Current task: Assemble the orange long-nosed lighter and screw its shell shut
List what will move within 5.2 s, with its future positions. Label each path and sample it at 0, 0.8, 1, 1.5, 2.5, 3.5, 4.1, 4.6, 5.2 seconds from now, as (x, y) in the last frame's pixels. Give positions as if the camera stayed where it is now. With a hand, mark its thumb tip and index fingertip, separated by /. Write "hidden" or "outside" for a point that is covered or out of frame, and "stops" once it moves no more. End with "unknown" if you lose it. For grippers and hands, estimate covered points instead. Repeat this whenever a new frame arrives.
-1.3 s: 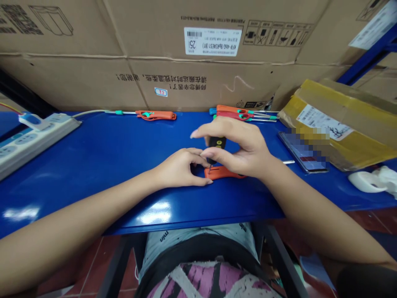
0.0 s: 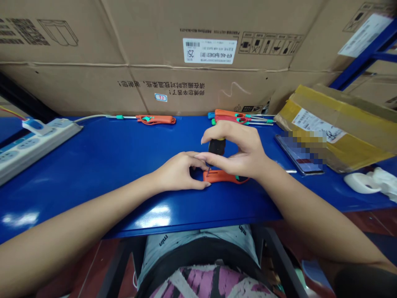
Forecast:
black and yellow screwdriver: (216, 149) (232, 155) (233, 156) (233, 135) (226, 141) (243, 128) (241, 128) (243, 130) (252, 135)
assembled orange long-nosed lighter: (226, 176) (210, 170) (207, 167) (203, 146) (234, 113) stops
orange lighter shell half (cover): (157, 119) (157, 119) (157, 119) (157, 119) (157, 119) (162, 117) (220, 168) (224, 206) (202, 199)
orange lighter shell half (base): (158, 123) (158, 123) (158, 123) (158, 123) hidden (162, 123) (213, 170) (225, 216) (201, 213)
metal nozzle tube with green slider and wires: (122, 117) (122, 117) (122, 117) (122, 117) (122, 117) (120, 115) (163, 144) (183, 152) (182, 148)
left hand: (209, 184)/(209, 174) (200, 176)/(198, 168) (197, 172)/(196, 163) (197, 149)/(191, 151) (189, 114)/(189, 112) (159, 125)/(159, 123) (204, 173)/(211, 165) (202, 195)/(224, 199) (199, 191)/(191, 170)
right hand: (200, 159)/(202, 147) (223, 173)/(225, 166) (222, 173)/(226, 168) (221, 139)/(221, 140) (219, 148)/(217, 143) (238, 133)/(238, 129) (238, 135)/(234, 131) (244, 138)/(234, 132) (207, 155)/(188, 153)

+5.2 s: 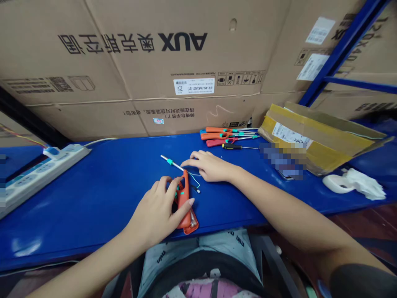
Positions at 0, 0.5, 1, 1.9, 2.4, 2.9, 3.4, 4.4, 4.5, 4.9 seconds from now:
orange lighter shell half (cover): (184, 201) (170, 195) (168, 197) (168, 196) (171, 187) (194, 179) (192, 183) (184, 172) (191, 173) (177, 175)
orange lighter shell half (base): (190, 218) (171, 189) (168, 193) (166, 192) (169, 183) (191, 176) (190, 180) (188, 184) stops
metal nozzle tube with green slider and wires: (173, 163) (174, 163) (181, 159) (189, 163) (196, 158) (218, 159) (230, 156) (224, 159) (235, 160) (235, 160)
green plastic trigger: hidden (170, 189) (166, 194) hidden hidden (190, 177) (188, 181) (192, 180) stops
left hand: (190, 200)/(184, 182) (163, 206)/(171, 181) (179, 203)/(173, 184) (174, 200)/(174, 189) (179, 191)/(174, 182) (201, 188)/(198, 177) (199, 190)/(200, 179) (196, 171)/(194, 164) (205, 174)/(205, 171) (260, 195)/(260, 185)
right hand: (199, 168)/(182, 167) (185, 178)/(181, 179) (187, 176)/(175, 175) (190, 168)/(189, 171) (197, 157)/(192, 165) (220, 161)/(219, 163) (220, 157)/(221, 157) (219, 160)/(218, 159) (220, 150)/(222, 152) (223, 145)/(230, 150)

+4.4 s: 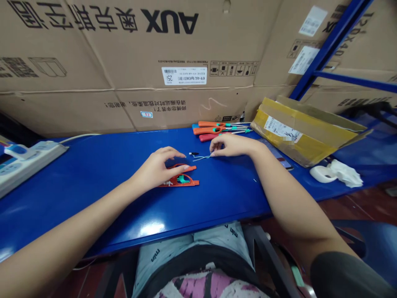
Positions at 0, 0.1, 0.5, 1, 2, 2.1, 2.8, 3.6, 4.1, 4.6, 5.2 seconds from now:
orange lighter shell half (cover): (176, 169) (184, 169) (169, 172) (169, 172) (178, 171) (179, 169) (167, 163) (179, 188) (180, 186) (180, 186) (177, 198)
orange lighter shell half (base): (177, 183) (177, 183) (177, 183) (177, 183) (177, 183) (177, 183) (175, 182) (182, 175) (181, 174) (184, 180) (187, 182)
metal nozzle tube with green slider and wires: (218, 154) (228, 155) stops
green plastic trigger: (182, 179) (182, 179) (182, 179) (182, 179) (182, 179) (182, 179) (179, 180) (189, 161) stops
small clear gas tank: hidden hidden hidden hidden hidden hidden (166, 180) (175, 173) (172, 171) (176, 181) (165, 165)
left hand: (189, 167)/(187, 160) (199, 170)/(199, 167) (253, 188)/(253, 178) (215, 152)/(215, 154) (180, 184)/(178, 168) (181, 178)/(179, 168) (169, 170)/(170, 161) (173, 189)/(175, 190) (170, 170)/(173, 164) (180, 187)/(178, 184) (174, 176)/(174, 169)
right hand: (213, 155)/(212, 154) (214, 145)/(216, 146) (217, 139)/(223, 144) (219, 140)/(222, 145) (193, 171)/(195, 167) (196, 169)/(197, 165) (186, 182)/(190, 180) (196, 160)/(198, 163) (190, 174)/(189, 172) (204, 174)/(207, 176) (194, 205)/(197, 190)

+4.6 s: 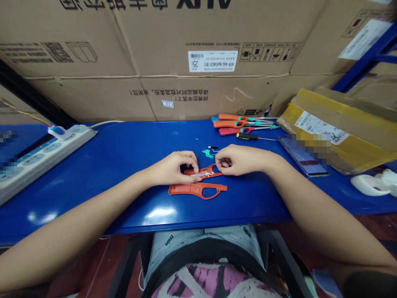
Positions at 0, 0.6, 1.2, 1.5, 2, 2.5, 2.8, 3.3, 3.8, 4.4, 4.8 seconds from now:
orange lighter shell half (cover): (197, 190) (195, 190) (206, 163) (205, 159) stops
metal nozzle tube with green slider and wires: (256, 151) (256, 151) (256, 151) (256, 151) (256, 151) (256, 151) (256, 151) (249, 147) (243, 143) (228, 168) (227, 174)
green plastic trigger: (208, 153) (208, 153) (208, 153) (208, 153) (206, 153) (205, 151) (203, 143) (202, 157) (215, 169) (218, 170) (218, 170)
small clear gas tank: (196, 173) (185, 155) (186, 152) (193, 152) stops
left hand: (199, 179)/(197, 177) (193, 168)/(193, 160) (189, 152)/(192, 151) (193, 175)/(191, 164) (194, 182)/(197, 172) (195, 184)/(195, 174) (198, 170)/(198, 158) (201, 154)/(202, 154) (206, 165)/(211, 162) (195, 162)/(197, 162) (197, 165)/(198, 166)
right hand: (224, 169)/(226, 172) (213, 200)/(216, 184) (224, 170)/(229, 164) (217, 162)/(217, 153) (212, 155)/(213, 155) (214, 152)/(212, 154) (213, 145)/(212, 148) (219, 154)/(220, 149) (240, 147)/(240, 147) (225, 173)/(226, 170) (228, 179)/(226, 176)

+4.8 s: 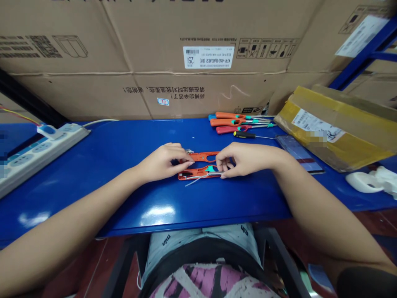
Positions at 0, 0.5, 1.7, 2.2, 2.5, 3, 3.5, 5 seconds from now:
orange lighter shell half (base): (201, 173) (207, 172) (196, 173) (196, 172) (198, 174) (198, 175) (195, 178) (195, 178)
metal nozzle tube with green slider and wires: (223, 173) (237, 170) (239, 170) (241, 177) stops
green plastic trigger: (212, 169) (212, 169) (212, 169) (212, 169) (212, 169) (203, 171) (203, 163) (209, 165)
left hand: (193, 164)/(194, 165) (194, 180)/(198, 169) (184, 182)/(184, 175) (193, 179)/(191, 171) (198, 175)/(195, 174) (198, 178)/(194, 176) (198, 169)/(198, 167) (204, 167)/(203, 160)
right hand: (224, 178)/(223, 175) (231, 171)/(233, 171) (234, 175)/(235, 173) (217, 165)/(217, 166) (207, 170)/(214, 171) (206, 175)/(214, 174) (205, 166)/(208, 166) (208, 166)/(209, 163)

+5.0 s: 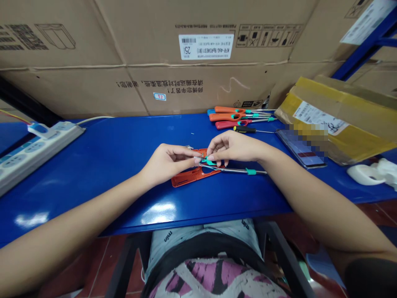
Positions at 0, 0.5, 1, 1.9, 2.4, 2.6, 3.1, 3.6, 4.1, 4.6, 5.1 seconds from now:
green plastic trigger: (209, 161) (208, 167) (208, 165) (205, 169) (205, 167) (205, 167) stops
left hand: (204, 163)/(203, 156) (202, 164)/(204, 160) (202, 164)/(203, 161) (199, 171)/(199, 169) (197, 169)/(199, 170) (197, 169)/(200, 170) (199, 168)/(200, 171) (196, 168)/(199, 171) (196, 176)/(197, 175) (195, 186)/(196, 174) (194, 175)/(196, 172)
right hand: (208, 162)/(209, 159) (207, 168)/(208, 164) (206, 164)/(207, 161) (205, 168)/(205, 167) (209, 167)/(210, 166) (214, 170)/(213, 172) (215, 167)/(215, 171) (215, 165)/(217, 170) stops

